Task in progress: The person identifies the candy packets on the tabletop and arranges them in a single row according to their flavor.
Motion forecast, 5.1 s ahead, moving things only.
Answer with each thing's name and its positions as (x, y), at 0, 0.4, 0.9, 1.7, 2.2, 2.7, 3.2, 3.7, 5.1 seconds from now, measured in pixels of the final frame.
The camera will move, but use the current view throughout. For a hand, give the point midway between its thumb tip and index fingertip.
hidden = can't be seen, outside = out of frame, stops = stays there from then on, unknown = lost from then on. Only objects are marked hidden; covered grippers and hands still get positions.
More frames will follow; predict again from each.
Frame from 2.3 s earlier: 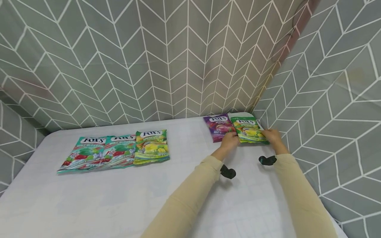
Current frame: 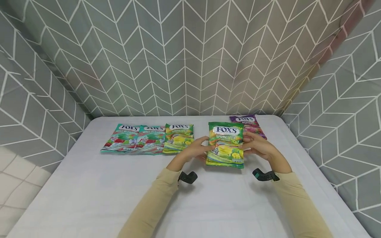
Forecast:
green Fox's Spring Tea candy packet: (226, 145) (214, 138) (210, 138) (207, 136) stops
left hand: (212, 143) (201, 137) (197, 136) (193, 136) (192, 139) (192, 142) (193, 143) (192, 144) (199, 140)
right hand: (240, 141) (230, 136) (225, 135) (221, 134) (222, 133) (221, 136) (217, 140) (217, 142) (225, 140)

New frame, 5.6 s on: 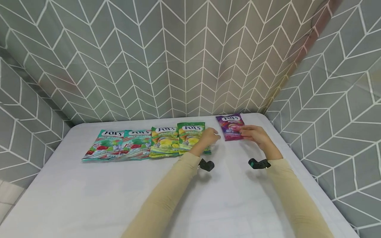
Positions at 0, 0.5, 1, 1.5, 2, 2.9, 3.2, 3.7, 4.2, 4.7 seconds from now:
purple Fox's Berries candy packet: (232, 127) (234, 127) (235, 136) (231, 137) (212, 138) (199, 135) (201, 135) (203, 137) (219, 137) hidden
left hand: (217, 135) (225, 135) (223, 139) (219, 139) (201, 140) (187, 138) (188, 138) (190, 140) (205, 137) unknown
right hand: (241, 130) (248, 127) (247, 135) (242, 135) (222, 137) (211, 134) (212, 132) (214, 135) (229, 134) unknown

